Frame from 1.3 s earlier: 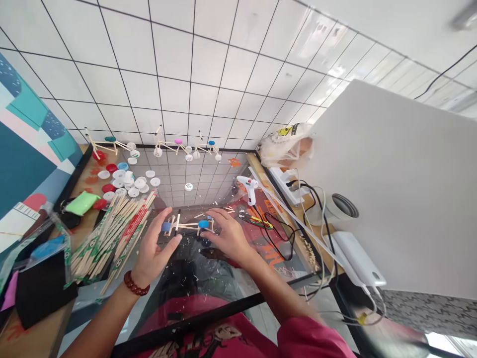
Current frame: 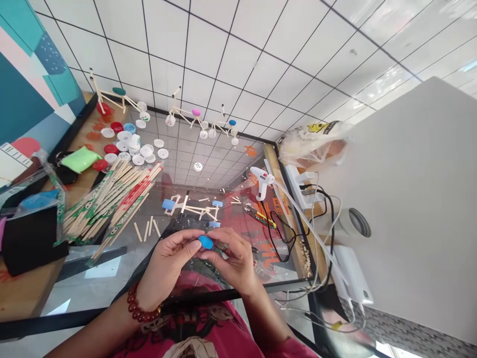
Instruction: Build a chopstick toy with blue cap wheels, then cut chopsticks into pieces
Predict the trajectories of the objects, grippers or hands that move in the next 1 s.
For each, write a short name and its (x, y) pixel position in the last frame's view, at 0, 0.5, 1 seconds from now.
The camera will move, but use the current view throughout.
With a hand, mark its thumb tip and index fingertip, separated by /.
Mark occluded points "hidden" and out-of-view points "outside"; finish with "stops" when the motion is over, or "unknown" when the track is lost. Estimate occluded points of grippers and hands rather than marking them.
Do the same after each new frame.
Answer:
blue clay piece: (206, 242) (207, 246) (209, 264)
left hand: (201, 241)/(203, 234) (205, 244)/(207, 246) (204, 264)/(213, 259)
right hand: (202, 256)/(208, 234) (208, 252)/(206, 243) (208, 265)/(208, 266)

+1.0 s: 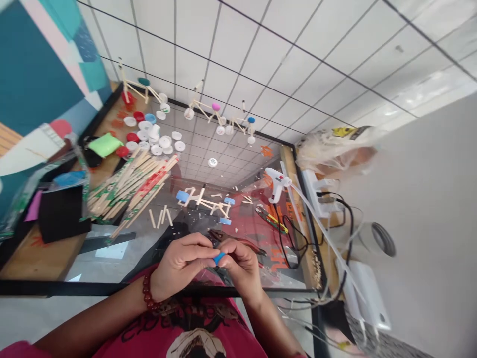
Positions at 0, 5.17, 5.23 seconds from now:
left hand: (214, 257)/(224, 254) (174, 255)/(211, 229) (180, 258)/(214, 233)
right hand: (219, 258)/(218, 260) (164, 352)/(209, 284) (172, 342)/(220, 283)

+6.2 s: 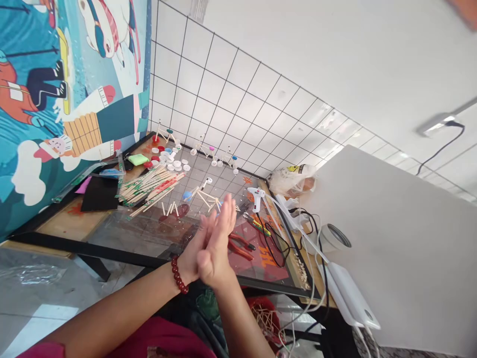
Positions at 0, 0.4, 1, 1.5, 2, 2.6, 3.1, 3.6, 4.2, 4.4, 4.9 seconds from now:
blue clay piece: (201, 247) (200, 245) (216, 224) (207, 216) (207, 217) (210, 221) (210, 227) (210, 226) (210, 228) (208, 224) (206, 222)
left hand: (200, 214)/(227, 208) (199, 215)/(223, 213) (216, 219)/(219, 221) (211, 220)/(209, 219) (209, 220)/(211, 216) (206, 217)/(208, 219) (206, 225)/(209, 223) (207, 225)/(209, 226) (207, 224)/(211, 225) (204, 220)/(209, 223) (209, 226)/(210, 226)
right hand: (199, 257)/(228, 206) (210, 251)/(213, 206) (212, 227)/(212, 217) (210, 219)/(205, 213) (206, 220)/(206, 212) (206, 223)/(206, 217) (205, 230)/(204, 221) (205, 231)/(205, 218) (204, 230)/(205, 220) (205, 229)/(207, 219) (208, 226)/(205, 218)

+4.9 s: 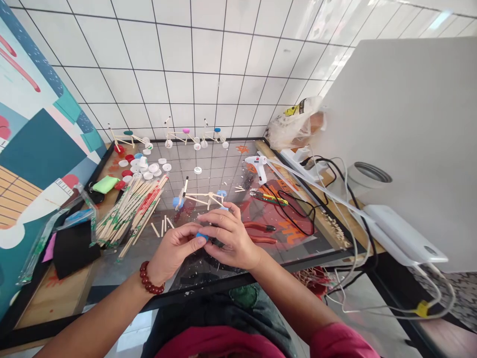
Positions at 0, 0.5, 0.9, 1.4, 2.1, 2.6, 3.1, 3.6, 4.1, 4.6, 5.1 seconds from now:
left hand: (207, 239)/(210, 236) (207, 237)/(205, 242) (199, 238)/(199, 223) (201, 240)/(205, 231) (200, 239)/(203, 234) (201, 238)/(203, 225) (208, 243)/(210, 238) (209, 247)/(211, 241) (198, 231)/(207, 231) (200, 231)/(204, 231) (200, 237)/(205, 233)

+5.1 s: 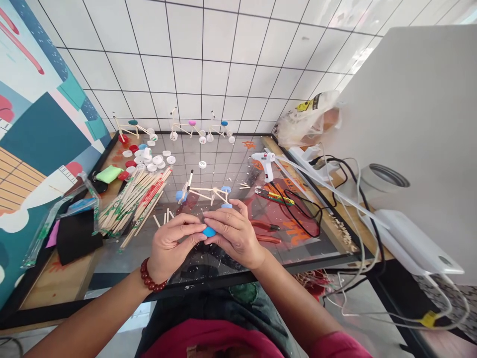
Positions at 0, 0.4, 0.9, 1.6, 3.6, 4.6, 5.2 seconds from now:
blue clay piece: (209, 232) (209, 230) (206, 229) (212, 233) hidden (211, 191) (212, 193)
left hand: (203, 233)/(208, 229) (201, 230)/(203, 225) (206, 231)/(207, 227) (211, 230)/(212, 230) (216, 187)/(207, 200) (217, 190)/(205, 201) (209, 198)/(202, 207)
right hand: (206, 240)/(201, 222) (204, 240)/(201, 221) (203, 235)/(204, 225) (211, 235)/(203, 229) (213, 197)/(210, 192) (213, 198)/(209, 194) (209, 198)/(209, 191)

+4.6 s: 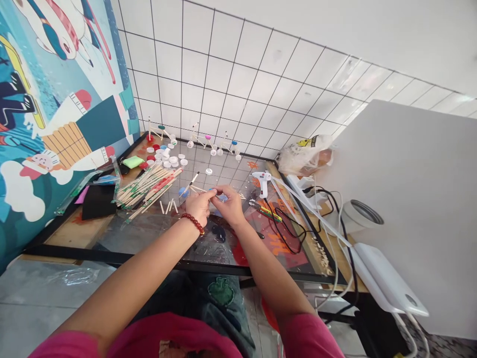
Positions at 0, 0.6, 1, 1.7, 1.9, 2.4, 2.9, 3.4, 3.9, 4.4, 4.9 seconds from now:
left hand: (217, 189)/(206, 196) (210, 192)/(203, 199) (182, 187)/(180, 181) (191, 191)/(189, 179) (195, 192)/(193, 179) (205, 188)/(200, 189) stops

